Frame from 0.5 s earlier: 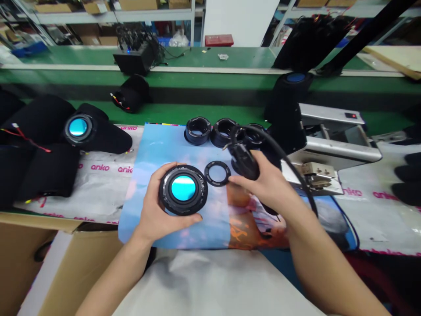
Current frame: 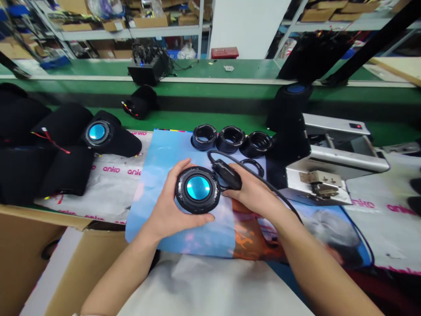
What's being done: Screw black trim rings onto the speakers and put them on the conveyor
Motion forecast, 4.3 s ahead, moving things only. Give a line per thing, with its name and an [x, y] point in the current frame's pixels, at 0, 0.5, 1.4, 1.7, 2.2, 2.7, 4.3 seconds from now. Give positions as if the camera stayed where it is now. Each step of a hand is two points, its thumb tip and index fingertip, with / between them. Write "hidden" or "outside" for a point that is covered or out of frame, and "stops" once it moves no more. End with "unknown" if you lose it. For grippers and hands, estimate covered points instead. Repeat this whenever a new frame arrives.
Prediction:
black cylindrical speaker with blue end: [198, 190] [225, 187] [223, 187] [225, 184] [223, 185] [222, 186] [251, 190]
black corded electric screwdriver: [228, 176] [236, 175] [260, 174] [278, 170] [264, 179] [262, 182] hidden
black trim ring: [224, 180] [228, 185] [227, 184] [233, 177] [225, 183] [225, 183] [253, 189]
left hand: [218, 220]/[190, 161] [248, 219]/[215, 157] [247, 217]/[217, 160] [247, 219]/[212, 156] [245, 218]/[212, 154] [245, 220]/[214, 154] [261, 206]/[257, 159]

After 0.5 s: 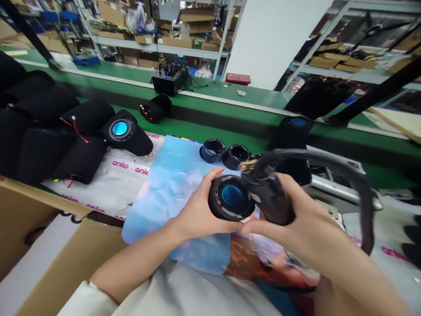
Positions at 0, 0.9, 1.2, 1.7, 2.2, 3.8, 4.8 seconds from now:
black cylindrical speaker with blue end: [230, 198] [229, 198] [231, 195] [228, 196] [228, 197] [255, 205] [287, 216]
black corded electric screwdriver: [239, 190] [265, 191] [283, 190] [268, 196] [266, 199] outside hidden
black trim ring: [234, 197] [233, 196] [239, 190] [231, 194] [231, 195] [258, 204] [292, 215]
left hand: [249, 232]/[224, 169] [249, 229]/[226, 172] [249, 231]/[222, 168] [247, 231]/[221, 166] [247, 232]/[223, 166] [263, 222]/[265, 177] [298, 238]/[299, 192]

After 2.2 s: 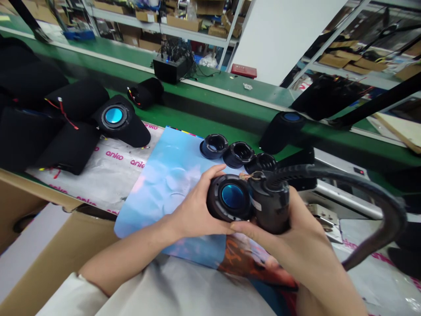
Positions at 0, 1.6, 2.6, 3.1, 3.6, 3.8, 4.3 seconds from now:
black cylindrical speaker with blue end: [229, 198] [258, 210] [290, 223] [286, 223] [284, 223] [287, 225] [284, 223]
black trim ring: [232, 197] [234, 202] [264, 215] [268, 215] [268, 215] [269, 218] [266, 216]
left hand: [246, 237]/[226, 165] [264, 227]/[271, 181] [298, 246]/[307, 199] [298, 249]/[297, 197] [298, 250]/[293, 196] [302, 254]/[296, 198] [297, 253]/[296, 199]

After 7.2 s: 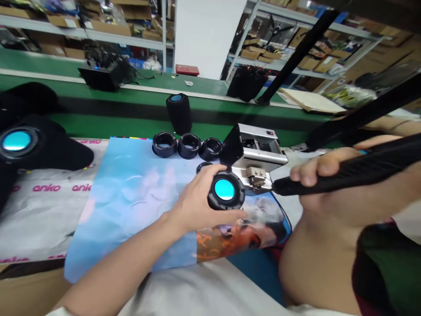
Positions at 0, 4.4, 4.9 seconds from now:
black cylindrical speaker with blue end: [225, 191] [124, 129] [108, 110]
left hand: [248, 218]/[228, 170] [139, 128]/[119, 113] [126, 86]/[117, 84]

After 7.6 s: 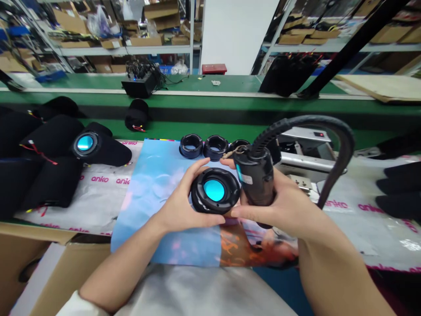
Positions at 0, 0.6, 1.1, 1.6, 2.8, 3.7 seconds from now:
black corded electric screwdriver: [257, 180] [261, 179] [278, 178] [285, 180] [262, 180] [285, 196]
black trim ring: [217, 189] [221, 188] [239, 178] [246, 176] [217, 185] [281, 151]
left hand: [229, 226]/[209, 159] [231, 230]/[213, 163] [232, 222]/[211, 162] [234, 222]/[220, 166] [229, 221]/[209, 159] [227, 214]/[206, 162]
right hand: [226, 208]/[227, 169] [223, 206]/[229, 171] [245, 189]/[242, 165] [258, 186]/[254, 164] [221, 209]/[227, 176] [332, 158]/[279, 154]

